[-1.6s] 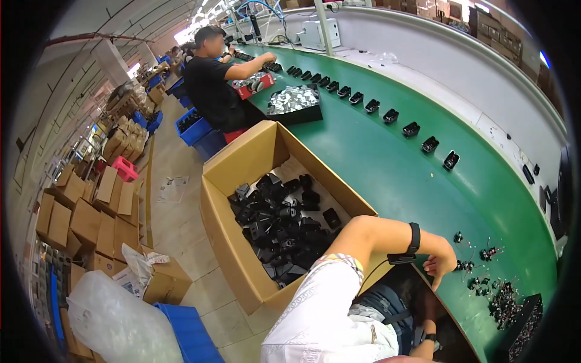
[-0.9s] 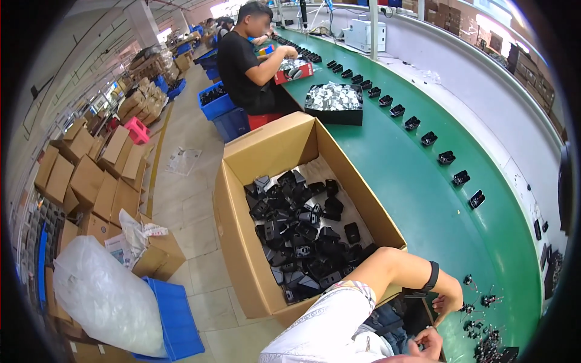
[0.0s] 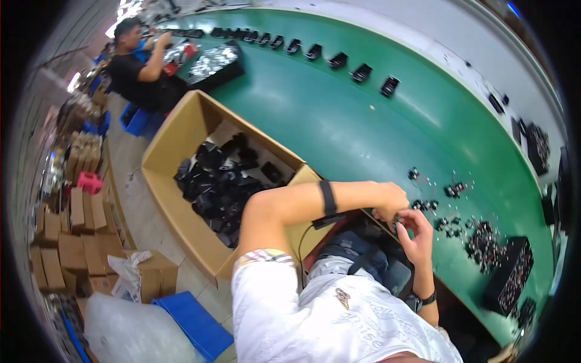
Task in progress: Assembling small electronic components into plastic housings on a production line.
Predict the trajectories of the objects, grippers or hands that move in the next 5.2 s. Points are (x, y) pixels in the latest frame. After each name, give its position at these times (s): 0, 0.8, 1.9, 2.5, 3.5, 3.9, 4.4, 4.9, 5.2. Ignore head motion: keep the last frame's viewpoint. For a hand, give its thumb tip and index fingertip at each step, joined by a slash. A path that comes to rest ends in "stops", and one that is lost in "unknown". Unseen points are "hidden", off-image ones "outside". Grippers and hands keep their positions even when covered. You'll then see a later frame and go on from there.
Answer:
black plastic housing: hidden hidden (422, 185) (403, 168) (408, 159) (408, 160) (408, 160) (406, 166) (419, 154)
small wired circuit component: (397, 222) (402, 213) (434, 196) (427, 159) (406, 169) (406, 168) (401, 168) (403, 170) hidden
left hand: (388, 229)/(382, 216) (280, 180)/(278, 159) (417, 183)/(433, 181) (426, 153)/(429, 160) (417, 126)/(411, 157) (417, 126)/(409, 156) (419, 128)/(411, 157) (420, 131)/(416, 154) (423, 133)/(423, 145)
right hand: (400, 226)/(402, 215) (403, 218)/(418, 193) (436, 201)/(441, 198) (433, 158)/(436, 152) (410, 173)/(416, 169) (410, 173)/(417, 169) (405, 171)/(408, 166) (402, 182)/(409, 165) (423, 169)/(421, 157)

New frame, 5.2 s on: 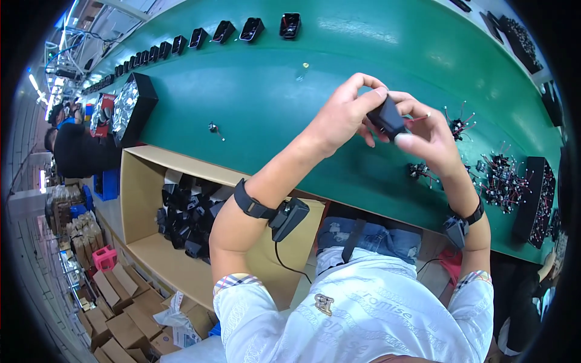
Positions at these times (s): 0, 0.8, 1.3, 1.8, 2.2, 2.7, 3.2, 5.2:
black plastic housing: (386, 116) (327, 26) (316, 28) (308, 30) stops
black plastic housing: hidden hidden hidden hidden hidden (173, 178) (368, 144) (388, 181)
small wired circuit component: (214, 129) (214, 129) (214, 129) (221, 128) (231, 143) (308, 147) (387, 140) (391, 197)
left hand: (381, 82)/(387, 95) (234, 106)/(222, 96) (176, 205)/(173, 201) (232, 210)/(218, 192) (231, 203)/(227, 192) (193, 182)/(180, 177) (359, 164)/(369, 125) (369, 184)/(388, 137)
right hand: (400, 140)/(391, 118) (331, 44)/(334, 32) (317, 37)/(318, 20) (231, 117)/(225, 119) (248, 136)/(238, 137) (325, 145)/(322, 134) (391, 143)/(393, 134) (398, 198)/(394, 188)

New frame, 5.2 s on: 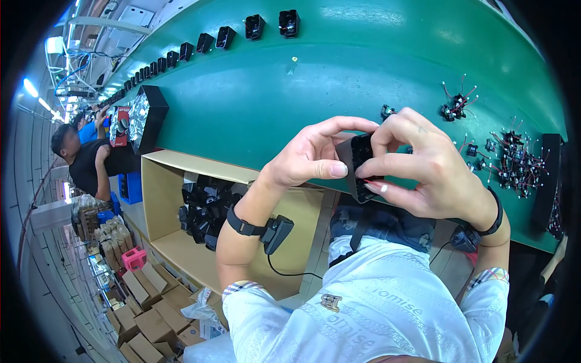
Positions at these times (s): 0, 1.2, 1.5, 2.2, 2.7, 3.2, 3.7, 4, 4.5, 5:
black plastic housing: (361, 167) (355, 152) (351, 137) (324, 95) (314, 20) (308, 21) (297, 20) stops
black plastic housing: hidden hidden hidden hidden hidden hidden (208, 199) (201, 162) (339, 107) (352, 103)
small wired circuit component: (365, 183) (362, 164) (358, 153) hidden hidden hidden hidden hidden hidden hidden
small wired circuit component: hidden hidden hidden hidden (388, 114) (388, 114) (385, 113) (377, 113) (392, 89) (393, 95)
small wired circuit component: hidden hidden hidden hidden (387, 119) (387, 119) (386, 119) (371, 120) stops
left hand: (346, 171)/(370, 121) (344, 155)/(359, 117) (336, 142)/(355, 112) (180, 194)/(183, 194) (260, 216)/(244, 195) (248, 205)/(244, 193) (218, 197)/(208, 189) (212, 159)/(198, 141) (338, 121)/(346, 95) (345, 128)/(339, 78)
right hand: (382, 184)/(373, 173) (377, 162)/(377, 153) (377, 168)/(375, 146) (354, 117)/(333, 100) (318, 34)/(319, 16) (319, 33)/(314, 13) (393, 125)/(390, 107) (377, 118)/(359, 105) (402, 83)/(396, 75) (403, 97)/(420, 101)

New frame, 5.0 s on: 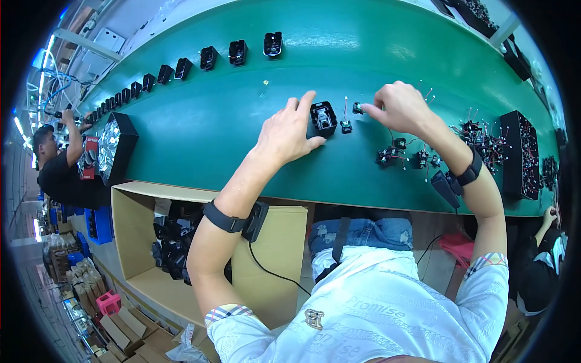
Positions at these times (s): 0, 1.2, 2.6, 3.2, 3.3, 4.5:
black plastic housing: (323, 118) (331, 111) (343, 142) (352, 130) (351, 130) (283, 38)
small wired circuit component: (359, 108) (363, 108) (355, 144) hidden hidden hidden
left hand: (318, 142)/(310, 96) (326, 124)/(336, 96) (329, 141)/(353, 106) (342, 97)/(340, 79) (341, 95)/(337, 77) (233, 243)/(226, 231)
right hand: (368, 108)/(384, 110) (372, 111)/(376, 112) (357, 168)/(349, 145) (370, 146)/(355, 135) (368, 147)/(352, 135) (340, 126)/(328, 117)

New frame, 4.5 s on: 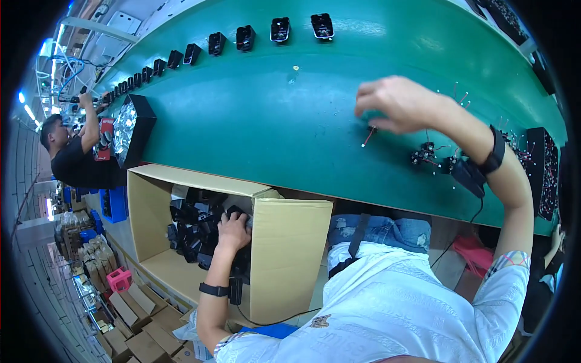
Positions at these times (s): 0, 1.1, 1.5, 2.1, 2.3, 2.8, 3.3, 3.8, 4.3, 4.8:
black plastic housing: hidden (202, 207) (346, 145) (353, 140) (355, 136) (354, 136) (358, 142) (358, 144) (360, 148) (362, 143)
small wired circuit component: (373, 127) (370, 134) (376, 136) (352, 149) (354, 143) (355, 144) (360, 151) (361, 156) (360, 159) (357, 152)
left hand: (251, 228)/(245, 215) (189, 180)/(210, 183) (341, 89)/(347, 129) (337, 90)/(346, 125) (333, 90)/(347, 121) (327, 93)/(342, 123) (333, 99)/(344, 126) (342, 101)/(344, 128) (346, 105)/(346, 131) (341, 98)/(345, 119)
right hand: (374, 121)/(362, 110) (377, 133)/(379, 130) (386, 138)/(390, 134) (365, 151)/(366, 144) (364, 146)/(367, 139) (363, 150)/(368, 141) (368, 154)/(371, 147) (373, 158)/(374, 152) (376, 163)/(374, 157) (368, 169)/(363, 147)

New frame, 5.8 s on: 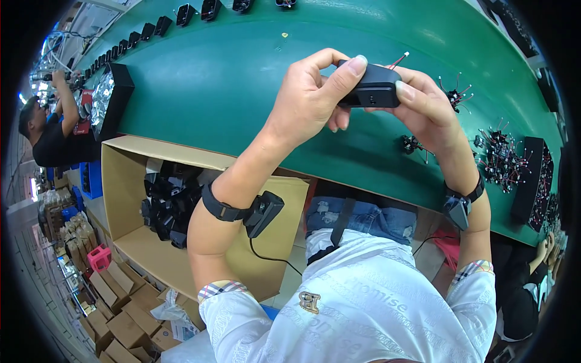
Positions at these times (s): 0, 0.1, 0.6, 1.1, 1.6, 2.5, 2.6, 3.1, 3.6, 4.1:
black plastic housing: (370, 86) (368, 82) (370, 91) (332, 8) (327, 2) outside stops
black plastic housing: hidden hidden hidden hidden hidden hidden hidden (169, 189) (301, 96) (344, 96)
small wired circuit component: hidden hidden hidden hidden (404, 143) (389, 139) (386, 126) (361, 86) (372, 104) (372, 104)
small wired circuit component: hidden hidden hidden hidden (409, 143) (396, 133) (394, 132) (402, 135) stops
small wired circuit component: hidden hidden hidden hidden hidden hidden hidden hidden (391, 84) (407, 85)
left hand: (363, 58)/(359, 78) (359, 56)/(354, 81) (360, 57)/(354, 94) (242, 70)/(244, 68) (209, 201)/(196, 186) (223, 192)/(221, 190) (221, 190)/(219, 189) (179, 189)/(172, 171) (293, 76)/(317, 65) (348, 69)/(358, 81)
right hand: (408, 85)/(364, 77) (400, 86)/(366, 81) (396, 80)/(375, 92) (331, 37)/(344, 24) (333, 15)/(335, 4) (395, 152)/(391, 127) (391, 139)/(390, 118) (376, 92)/(370, 84) (407, 86)/(392, 74) (449, 96)/(440, 83)

